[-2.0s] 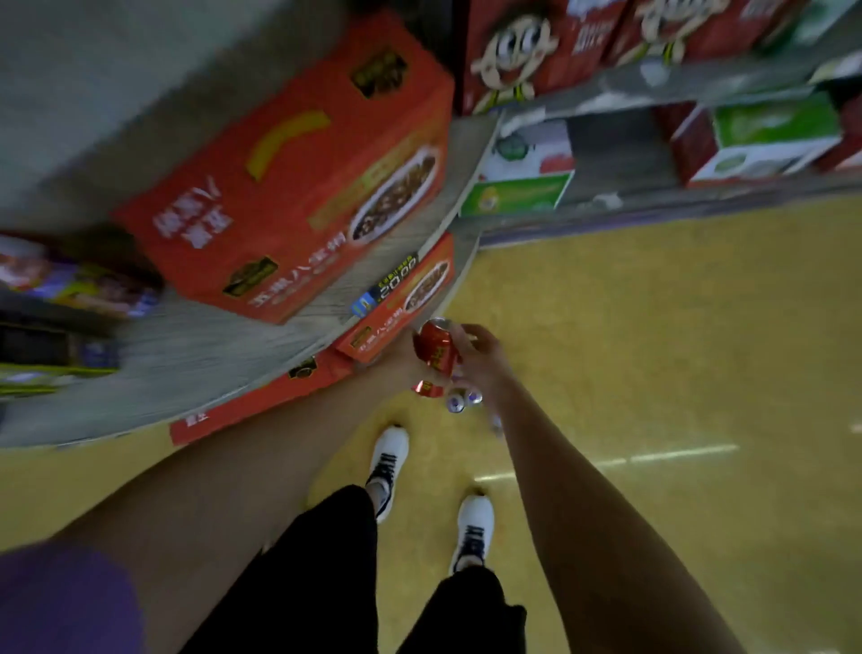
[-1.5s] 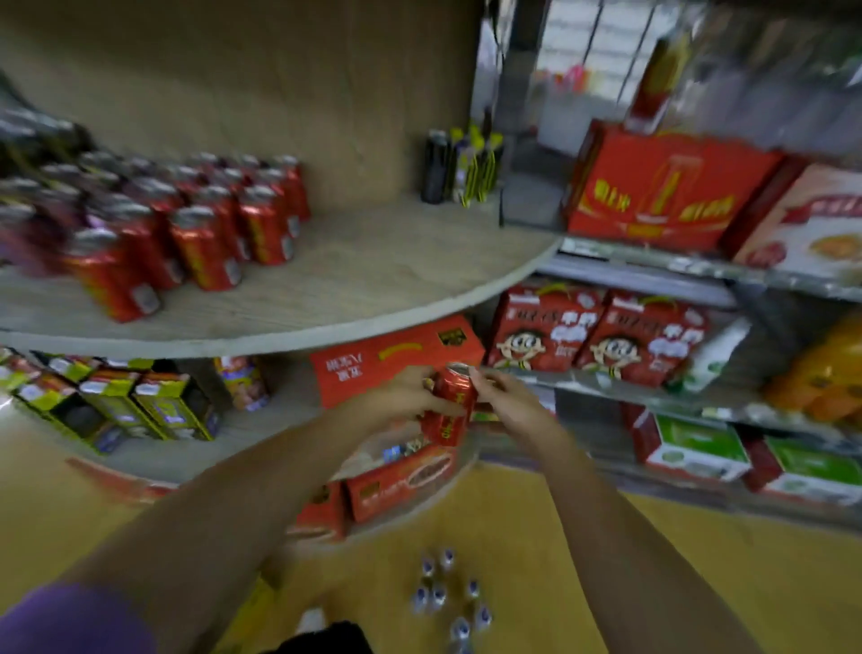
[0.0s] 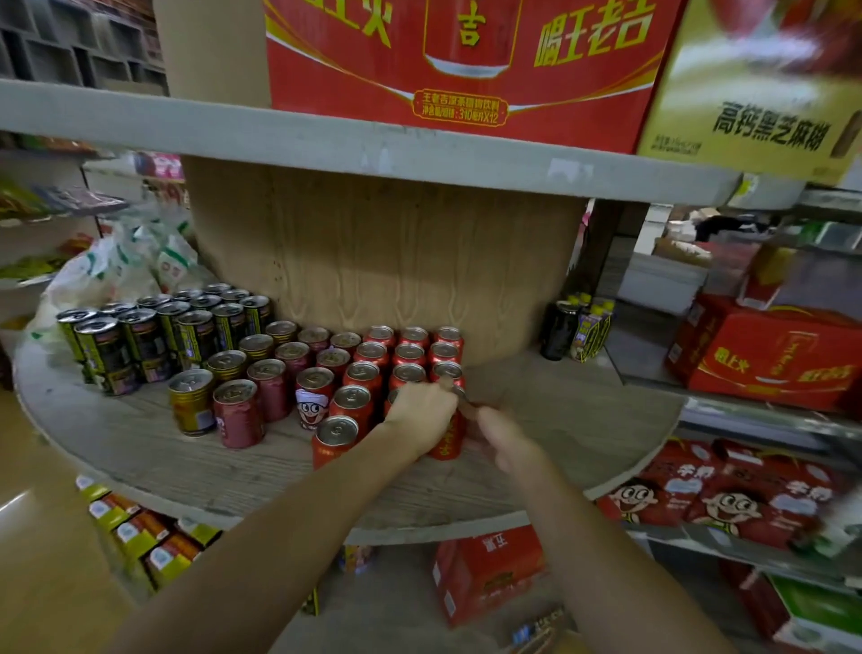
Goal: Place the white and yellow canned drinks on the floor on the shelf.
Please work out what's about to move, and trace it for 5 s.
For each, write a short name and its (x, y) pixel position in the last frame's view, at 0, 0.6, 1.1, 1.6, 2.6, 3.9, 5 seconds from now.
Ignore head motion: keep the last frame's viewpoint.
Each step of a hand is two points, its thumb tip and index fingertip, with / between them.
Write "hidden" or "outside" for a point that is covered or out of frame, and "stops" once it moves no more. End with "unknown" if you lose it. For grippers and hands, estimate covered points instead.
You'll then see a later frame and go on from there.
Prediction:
slim bluish-white can: outside outside outside outside outside outside (675, 483)
left hand: (435, 404)/(441, 403) (510, 428)/(515, 422) (665, 591)/(663, 585) outside outside outside/(679, 648) (740, 442)/(667, 428)
right hand: (452, 407)/(452, 403) (534, 450)/(529, 445) (695, 599)/(695, 596) outside outside outside (664, 502)/(648, 450)

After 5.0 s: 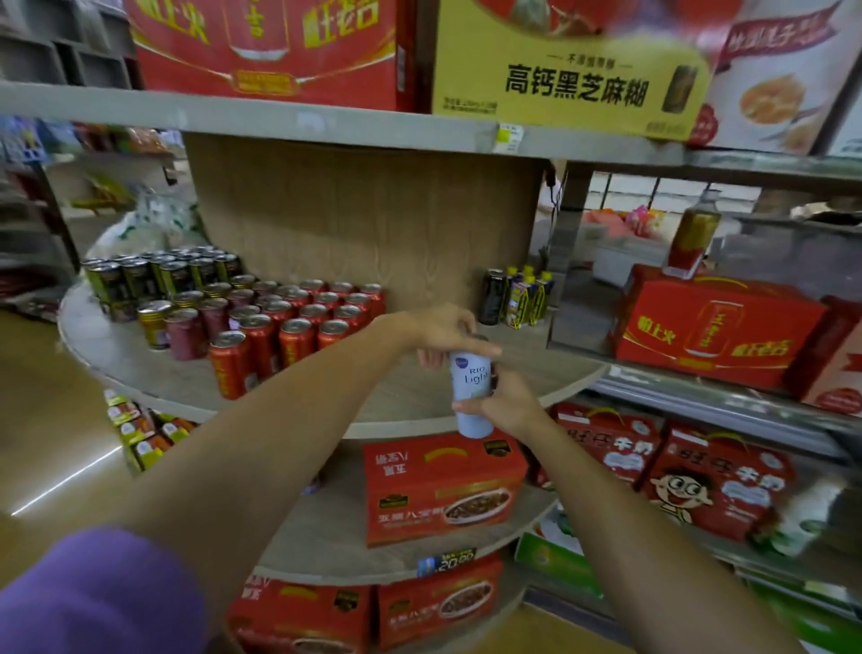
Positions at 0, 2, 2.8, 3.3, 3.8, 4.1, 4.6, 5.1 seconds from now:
slim bluish-white can: (471, 394) (397, 309) (398, 302) stops
left hand: (500, 352)/(469, 348) (398, 292)/(405, 280) (403, 284)/(399, 277) (398, 294)/(400, 291) (447, 439)/(454, 432) (431, 531)/(437, 523) outside/(446, 648) outside
right hand: (449, 404)/(465, 371) (393, 324)/(403, 310) (393, 321)/(402, 314) (412, 332)/(413, 332) (473, 460)/(483, 458) (470, 550)/(483, 535) outside outside

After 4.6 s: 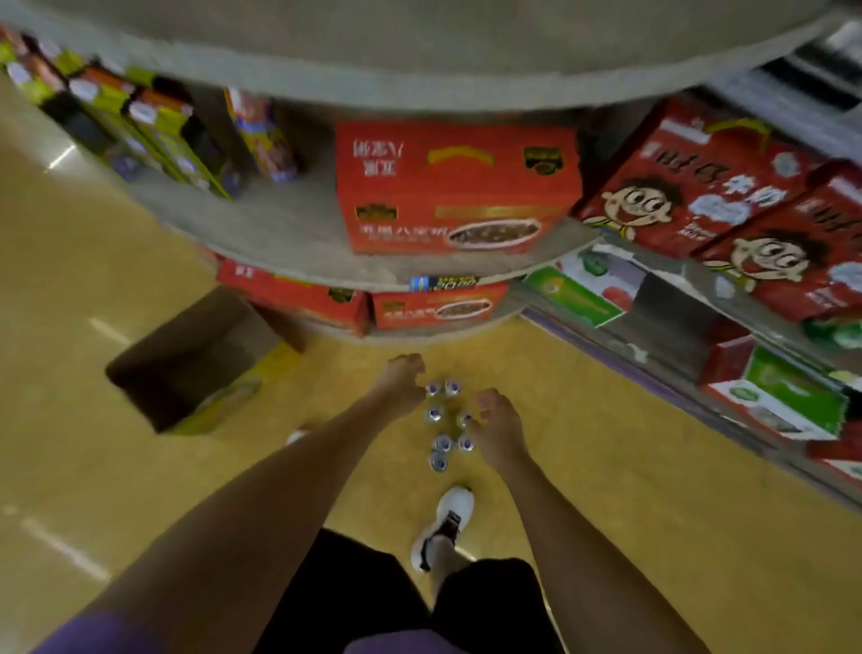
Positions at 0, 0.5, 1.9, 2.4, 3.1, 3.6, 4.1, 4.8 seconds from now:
slim bluish-white can: (438, 461) (438, 461) (427, 439) (457, 344) (532, 23) outside outside outside
left hand: (417, 391)/(419, 372) (419, 467)/(416, 448) (399, 455)/(409, 433) unknown
right hand: (470, 418)/(474, 400) (456, 469)/(459, 459) (421, 444)/(435, 435) (459, 342)/(489, 340) (652, 48)/(642, 43) outside outside outside

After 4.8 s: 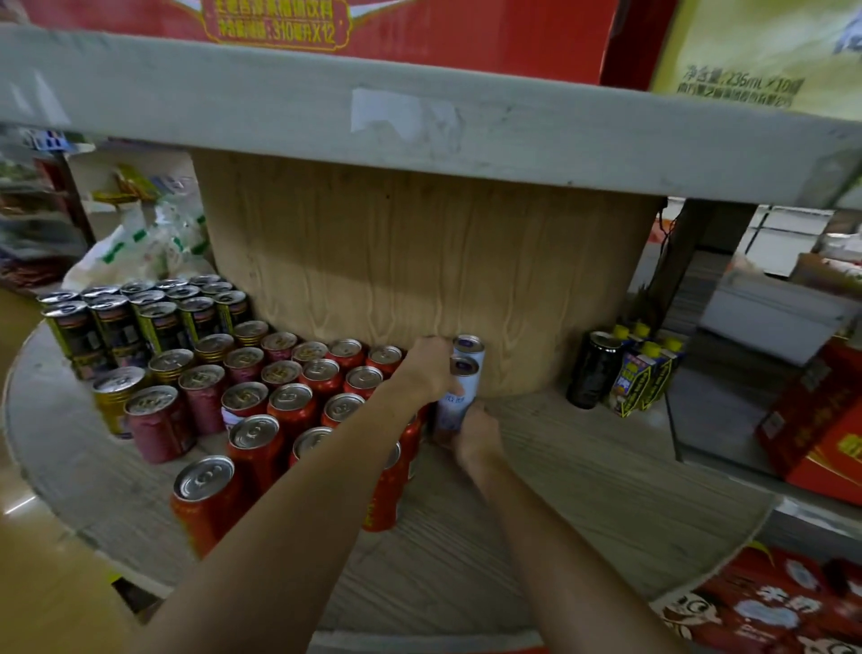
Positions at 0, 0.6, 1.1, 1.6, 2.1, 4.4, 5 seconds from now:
slim bluish-white can: outside outside outside outside outside outside (532, 582)
left hand: (463, 389)/(450, 369) (471, 376)/(448, 380) (547, 626)/(544, 629) outside outside outside outside/(553, 576)
right hand: (445, 427)/(458, 414) (476, 450)/(484, 456) outside outside outside outside outside/(543, 639)

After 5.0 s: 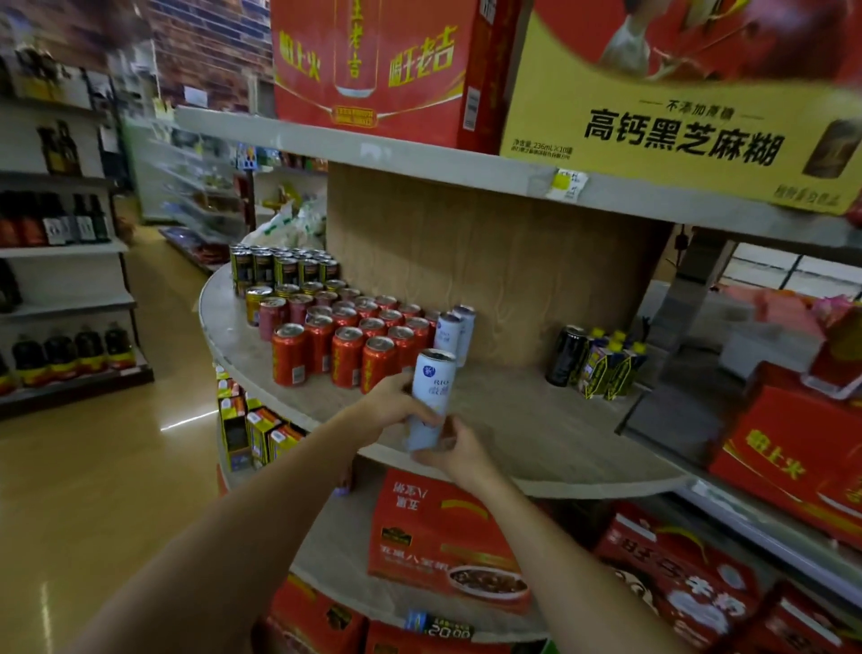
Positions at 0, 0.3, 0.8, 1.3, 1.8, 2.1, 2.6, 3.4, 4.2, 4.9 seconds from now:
slim bluish-white can: (430, 399) (425, 382) (429, 358) (438, 356) (435, 345) stops
left hand: (437, 426)/(439, 395) (436, 373)/(433, 353) (434, 351)/(428, 336) (441, 348)/(438, 330) (467, 385)/(469, 382) unknown
right hand: (411, 457)/(426, 425) (412, 418)/(429, 400) (413, 384)/(428, 377) (420, 382)/(432, 380) (483, 433)/(493, 431) (571, 578)/(575, 575) outside outside outside outside

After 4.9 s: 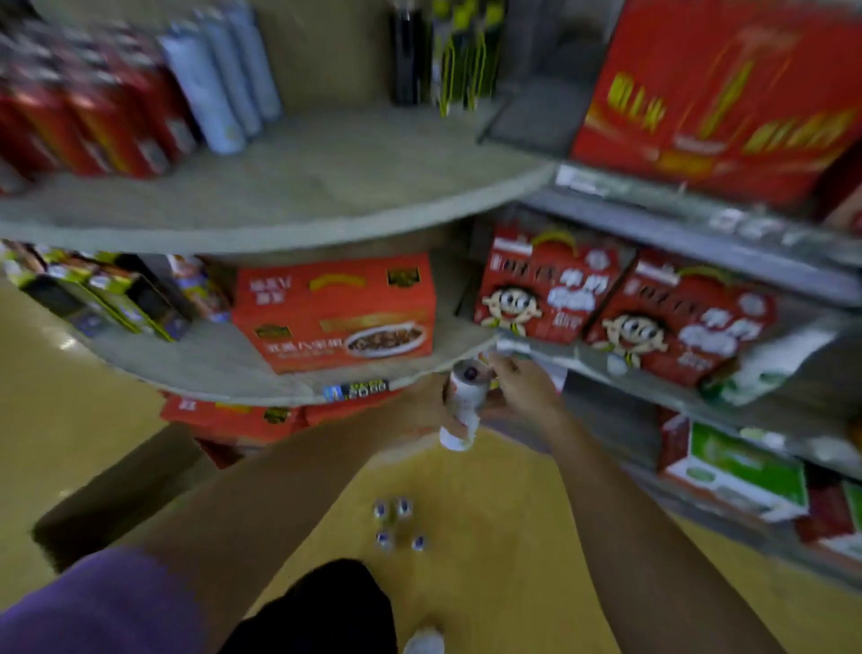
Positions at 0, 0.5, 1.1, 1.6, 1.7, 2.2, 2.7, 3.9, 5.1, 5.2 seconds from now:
slim white can with red print: (463, 403) (400, 210) (175, 112) (136, 131) (138, 125) (155, 110) (229, 100) (267, 41) (271, 35) (271, 35)
right hand: (485, 355)/(491, 390) (405, 297)/(428, 255) (166, 196)/(225, 159) (150, 177)/(192, 146) (158, 166)/(194, 141) (171, 157)/(208, 122) (237, 148)/(283, 131) (276, 86)/(298, 76) (331, 386)/(341, 382) (328, 428)/(336, 426)

